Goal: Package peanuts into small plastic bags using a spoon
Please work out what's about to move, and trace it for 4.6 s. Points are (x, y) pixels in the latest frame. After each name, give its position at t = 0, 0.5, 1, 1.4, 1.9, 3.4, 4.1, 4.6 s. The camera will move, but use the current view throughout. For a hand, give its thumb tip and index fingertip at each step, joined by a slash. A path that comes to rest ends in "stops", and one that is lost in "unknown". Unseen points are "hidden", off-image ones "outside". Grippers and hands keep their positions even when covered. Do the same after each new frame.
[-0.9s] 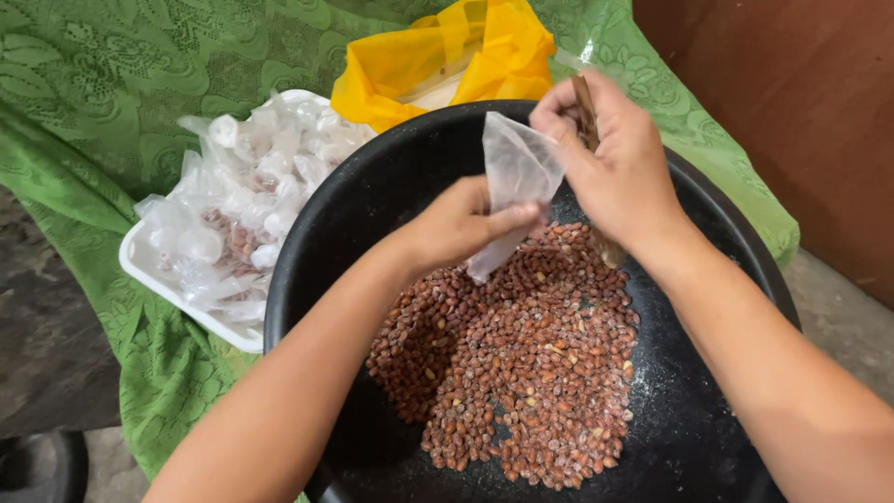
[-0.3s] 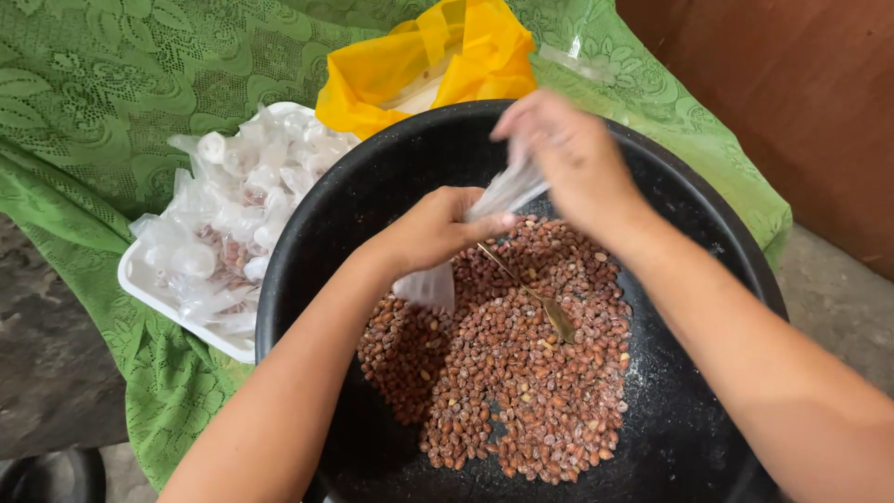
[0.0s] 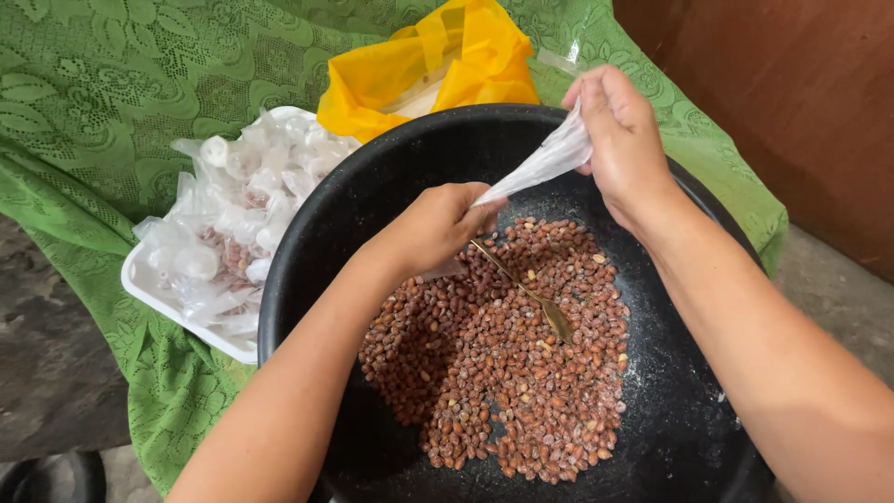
small clear plastic bag with peanuts: (500, 193) (468, 198) (483, 213) (464, 187) (487, 151) hidden hidden hidden
empty clear plastic bag: hidden hidden hidden hidden hidden hidden (528, 117) (471, 231)
left hand: (504, 201)/(489, 231) (471, 213)/(462, 205) (477, 183)/(483, 181) (470, 165)/(465, 148) (488, 166)/(485, 169) (390, 72)/(391, 76) (446, 96)/(434, 124) (449, 201)/(463, 200)
right hand: (586, 80)/(568, 109) (502, 190)/(507, 200) (488, 183)/(476, 181) (466, 193)/(478, 165) (496, 160)/(502, 153) (497, 322)/(499, 305) (553, 155)/(564, 153) (513, 207)/(499, 172)

